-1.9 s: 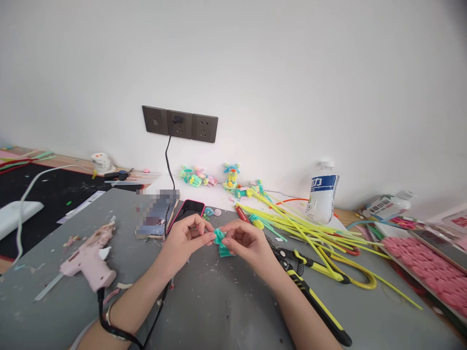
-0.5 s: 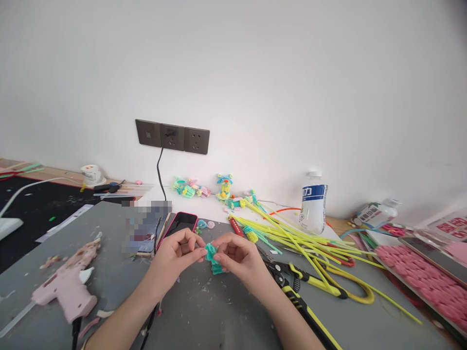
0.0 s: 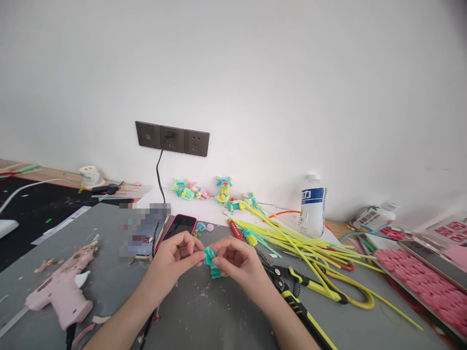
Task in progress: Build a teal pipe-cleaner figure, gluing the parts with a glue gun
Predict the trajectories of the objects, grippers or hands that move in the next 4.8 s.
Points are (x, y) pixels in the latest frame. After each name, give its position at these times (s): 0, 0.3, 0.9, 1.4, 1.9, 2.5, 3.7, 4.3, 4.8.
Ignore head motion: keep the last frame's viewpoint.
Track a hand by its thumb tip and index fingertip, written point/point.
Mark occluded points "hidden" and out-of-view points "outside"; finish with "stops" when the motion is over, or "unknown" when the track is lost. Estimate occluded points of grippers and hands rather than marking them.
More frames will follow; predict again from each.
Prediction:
teal pipe-cleaner piece with pale tip: (209, 257) (209, 256) (209, 256) (209, 257) (209, 256) (208, 254) (196, 236) (200, 239) (202, 241)
left hand: (205, 251)/(187, 258) (205, 251)/(186, 257) (205, 251)/(186, 257) (204, 251)/(187, 257) (206, 251)/(187, 257) (206, 252)/(189, 256) (196, 236)/(190, 238) (201, 242)/(195, 243) (201, 244)/(196, 245)
right hand: (211, 259)/(210, 253) (211, 259)/(210, 254) (212, 259)/(209, 254) (211, 259)/(209, 255) (211, 259)/(209, 254) (211, 256)/(212, 243) (244, 229)/(243, 234) (245, 233)/(240, 231) (80, 295)/(96, 256)

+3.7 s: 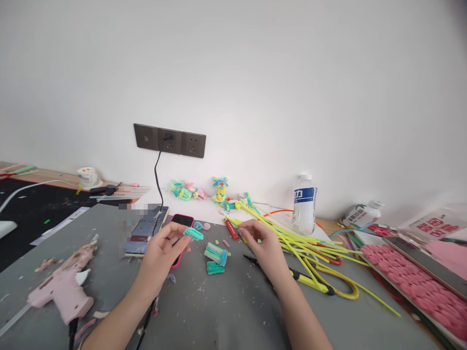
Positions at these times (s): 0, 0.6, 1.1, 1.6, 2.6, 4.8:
pink hot glue gun: (63, 285) (63, 285) (66, 281) (201, 226) (251, 271) (18, 282)
teal pipe-cleaner piece with pale tip: (193, 233) (198, 237) (199, 238) (202, 242) (208, 250) (206, 245)
left hand: (193, 233)/(188, 236) (199, 239)/(193, 240) (199, 241)/(194, 242) (202, 240)/(194, 241) (204, 247)/(200, 247) (204, 246)/(199, 245)
right hand: (240, 227)/(239, 231) (240, 230)/(235, 228) (82, 292)/(96, 255) (184, 252)/(173, 245) (252, 287)/(232, 294) (50, 326)/(95, 238)

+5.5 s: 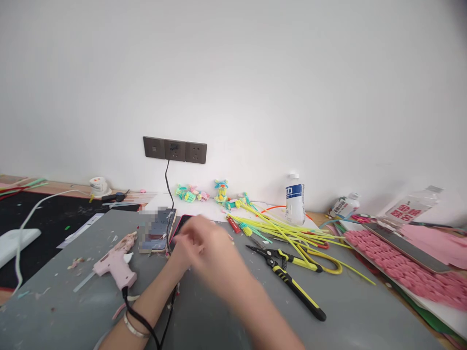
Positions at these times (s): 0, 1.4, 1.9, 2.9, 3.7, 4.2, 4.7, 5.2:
right hand: (178, 239)/(180, 241) (224, 230)/(227, 239) (221, 234)/(225, 241) (220, 236)/(224, 243) (222, 234)/(226, 241) (222, 234)/(226, 241) (230, 229)/(231, 233) (228, 237)/(228, 242)

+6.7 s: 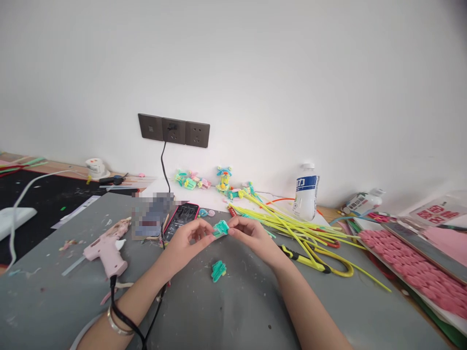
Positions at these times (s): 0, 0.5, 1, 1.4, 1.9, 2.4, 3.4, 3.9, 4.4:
pink hot glue gun: (107, 247) (107, 247) (107, 247) (107, 247) (102, 243) (195, 190) (253, 234) stops
teal folded pipe-cleaner piece: (221, 228) (217, 234) (213, 231) (213, 232) (211, 232) (210, 230) (206, 227) stops
left hand: (214, 234)/(214, 236) (214, 234)/(212, 235) (212, 230)/(208, 227) stops
right hand: (227, 229)/(227, 235) (219, 238)/(220, 243) (242, 213)/(239, 217) (117, 281)/(120, 275) (109, 262)/(122, 228) (198, 208)/(187, 211) (261, 241)/(243, 255) (260, 242)/(241, 255) (258, 243)/(241, 256)

